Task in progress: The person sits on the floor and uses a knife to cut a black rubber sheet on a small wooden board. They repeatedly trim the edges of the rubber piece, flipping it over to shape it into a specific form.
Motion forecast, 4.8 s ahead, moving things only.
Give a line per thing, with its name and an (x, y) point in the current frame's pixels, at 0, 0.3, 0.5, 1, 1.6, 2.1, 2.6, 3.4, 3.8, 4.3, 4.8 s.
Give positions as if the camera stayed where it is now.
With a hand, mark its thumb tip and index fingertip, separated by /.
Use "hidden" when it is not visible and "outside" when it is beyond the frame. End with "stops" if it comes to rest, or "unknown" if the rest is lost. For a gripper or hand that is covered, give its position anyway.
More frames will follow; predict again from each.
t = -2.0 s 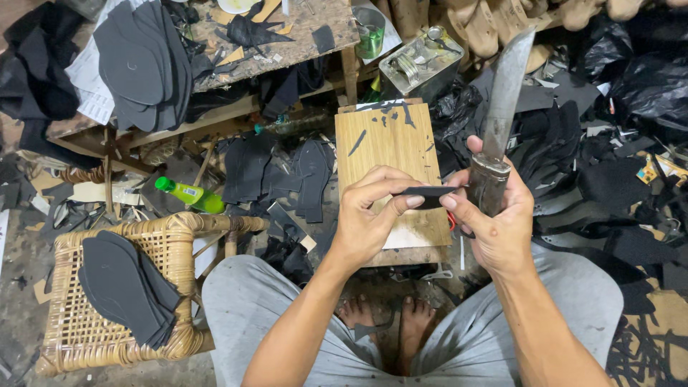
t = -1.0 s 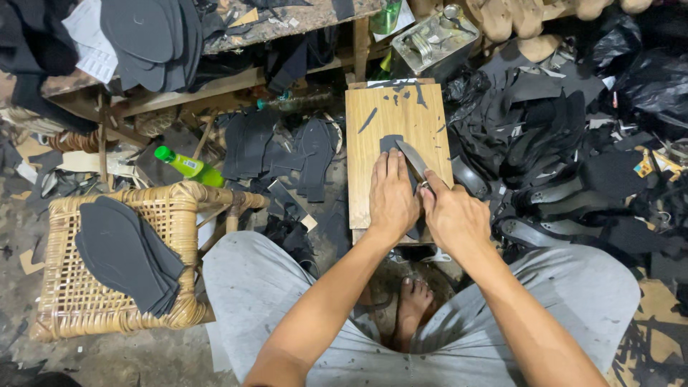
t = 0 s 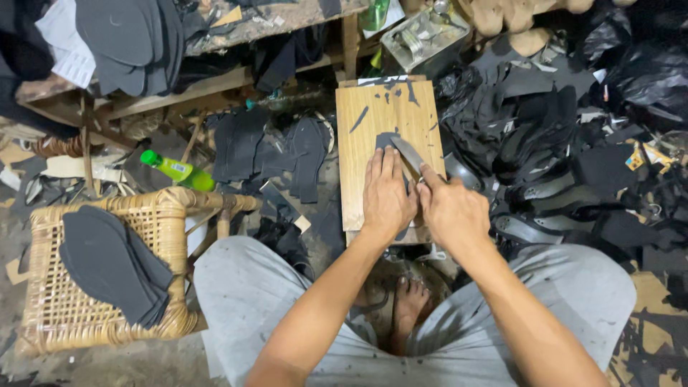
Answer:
large knife: (416, 164) (411, 157) (415, 138) (414, 163) (414, 167) (425, 158) (427, 177) (426, 179) (418, 167) (420, 176) (411, 166)
black rubber sole piece: (402, 183) (398, 179) (403, 185) (395, 180) (396, 182) (362, 180) stops
left hand: (413, 186)/(391, 153) (410, 179)/(391, 149) (412, 193)/(395, 155) (408, 189)/(393, 157) (411, 196)/(396, 162) (394, 197)/(392, 158) (399, 194)/(396, 159) stops
right hand: (420, 186)/(423, 165) (411, 177)/(417, 158) (416, 156)/(418, 137) (418, 185)/(421, 165) (421, 187)/(423, 170) (432, 177)/(434, 159) (432, 200)/(435, 180) (429, 199)/(433, 179) (420, 188)/(425, 169) (429, 199)/(430, 179) (413, 181)/(421, 173)

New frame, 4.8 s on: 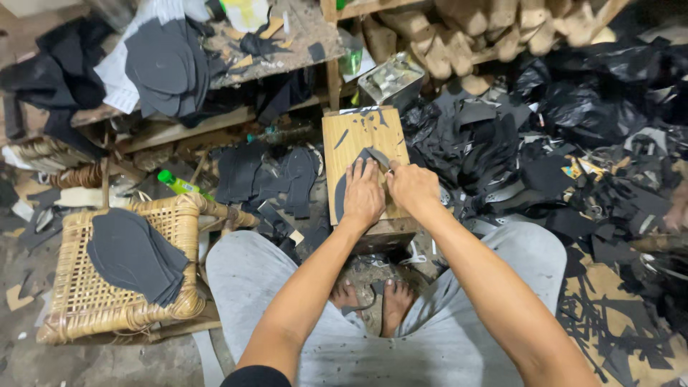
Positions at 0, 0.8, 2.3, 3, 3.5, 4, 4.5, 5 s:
large knife: (385, 164) (380, 155) (404, 142) (376, 175) (379, 178) (381, 167) (398, 166) (420, 156)
black rubber sole piece: (349, 181) (350, 177) (353, 199) (346, 190) (348, 192) (353, 187) (347, 201) (349, 198)
left hand: (381, 189)/(374, 162) (375, 189)/(370, 164) (352, 165)/(337, 145) (365, 183)/(360, 170) (365, 184)/(360, 170) (364, 181)/(355, 163) (352, 180)/(323, 162) (352, 194)/(319, 175)
right hand: (387, 175)/(393, 171) (382, 159)/(389, 165) (397, 164)/(404, 139) (379, 189)/(382, 177) (384, 193)/(388, 181) (383, 178)/(388, 165) (402, 185)/(415, 162) (428, 188)/(433, 158)

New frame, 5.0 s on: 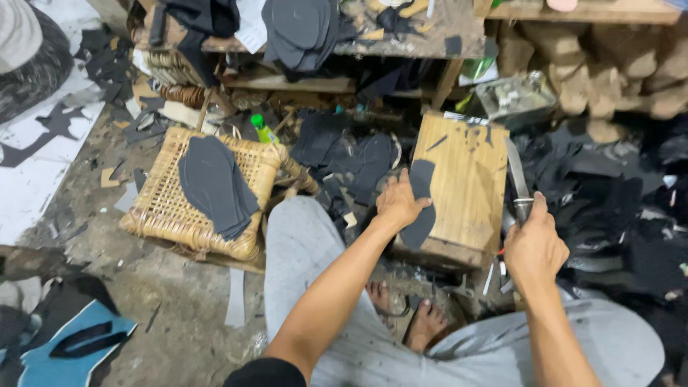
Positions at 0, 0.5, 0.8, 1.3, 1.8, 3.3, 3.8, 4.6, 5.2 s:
large knife: (521, 190) (518, 202) (494, 210) (507, 205) (496, 199) (500, 208) (489, 214) (492, 218) (486, 210)
black rubber sole piece: (420, 204) (404, 193) (325, 149) (307, 15) stops
black rubber sole piece: (214, 185) (214, 185) (214, 185) (214, 185) (226, 187) (458, 187) stops
left hand: (428, 202)/(402, 171) (396, 185)/(384, 172) (303, 135)/(295, 117) (279, 48)/(250, 35) (233, 157)/(193, 144) (455, 183)/(448, 164) (443, 183)/(439, 161) (433, 183)/(438, 165) (451, 167)/(444, 146)
right hand: (516, 227)/(535, 198) (510, 237)/(529, 208) (499, 240)/(509, 217) (503, 233)/(518, 212) (496, 229)/(504, 209) (497, 230)/(512, 208) (487, 235)/(501, 216) (489, 240)/(506, 218) (488, 233)/(496, 215)

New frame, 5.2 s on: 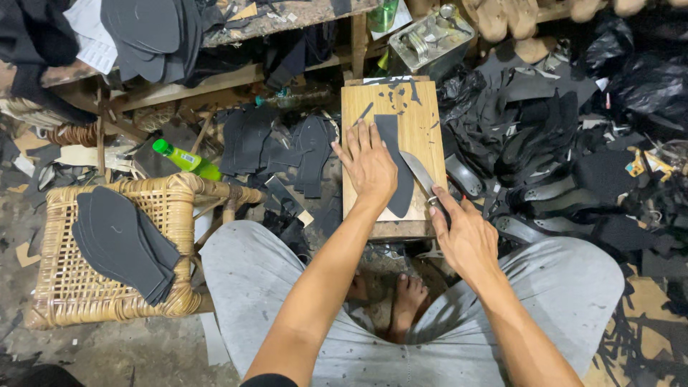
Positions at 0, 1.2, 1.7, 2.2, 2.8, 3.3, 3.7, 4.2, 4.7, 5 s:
large knife: (427, 186) (412, 168) (410, 161) (407, 156) (407, 152) (405, 147) (404, 142) (402, 138) (400, 131) (399, 129)
black rubber sole piece: (394, 167) (390, 159) (389, 155) (388, 153) (387, 150) (387, 148) (387, 146) (388, 144) stops
right hand: (435, 211)/(439, 187) (411, 194)/(419, 172) (407, 187)/(416, 167) (406, 181)/(415, 161) (404, 176)/(413, 155) (404, 173)/(411, 151) (403, 168)/(410, 147) (399, 162)/(408, 141) (399, 156)/(407, 136) (398, 153)/(406, 133)

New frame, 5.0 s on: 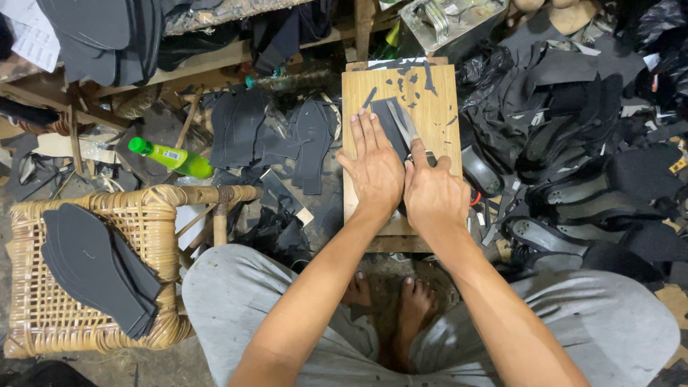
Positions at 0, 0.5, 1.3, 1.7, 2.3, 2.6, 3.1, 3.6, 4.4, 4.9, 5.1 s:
large knife: (411, 135) (409, 131) (443, 119) (467, 139) (532, 149) (536, 145) (540, 142) (554, 140) (546, 142) (531, 138) (473, 159)
black rubber sole piece: (397, 151) (395, 149) (387, 162) (378, 189) (421, 277) (422, 272) (427, 246) (445, 248) (424, 249) (405, 189) (401, 187)
left hand: (402, 159)/(367, 115) (404, 156)/(367, 115) (402, 148)/(351, 116) (366, 156)/(355, 127) (429, 226)/(448, 193) (428, 217)/(444, 187) (429, 211)/(435, 185) (434, 236)/(440, 226) (433, 241)/(457, 215) (393, 177)/(372, 145) (423, 220)/(401, 180)
right hand: (408, 166)/(418, 140) (407, 161)/(416, 135) (436, 144)/(439, 136) (443, 178)/(447, 152) (460, 210)/(493, 145) (471, 199)/(500, 143) (476, 191)/(501, 143) (493, 176)/(511, 140) (486, 182)/(507, 139) (489, 172)/(500, 144) (472, 169)/(478, 147)

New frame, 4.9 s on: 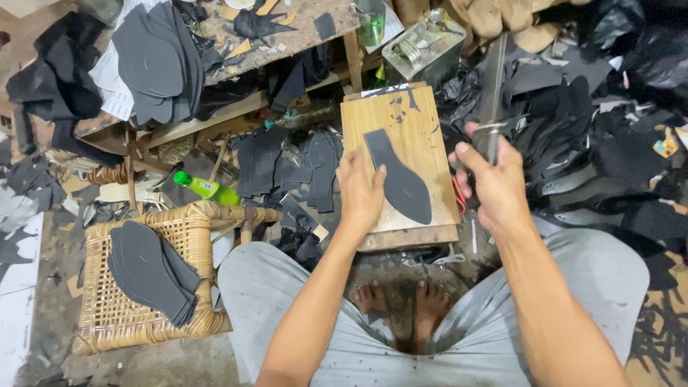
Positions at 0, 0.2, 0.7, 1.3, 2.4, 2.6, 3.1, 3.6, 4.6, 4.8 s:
large knife: (488, 118) (451, 145) (425, 177) (411, 194) (410, 172) (410, 169) (407, 160) (410, 162) (410, 153) (411, 151)
black rubber sole piece: (399, 178) (397, 179) (400, 176) (397, 175) (397, 166) (397, 164) (397, 163) (398, 169) (398, 162) (398, 163)
left hand: (388, 169)/(368, 146) (419, 204)/(396, 174) (432, 261)/(413, 194) (412, 233)/(411, 199) (411, 231)/(410, 191) (410, 230)/(410, 187) (410, 229)/(407, 188) (413, 234)/(410, 191) stops
right hand: (460, 149)/(468, 129) (450, 152)/(454, 136) (434, 201)/(433, 176) (413, 218)/(412, 194) (411, 195)/(411, 172) (410, 191)/(410, 167) (407, 181)/(408, 158) (406, 181)/(407, 158) (408, 171)/(410, 149) (407, 170)/(408, 147)

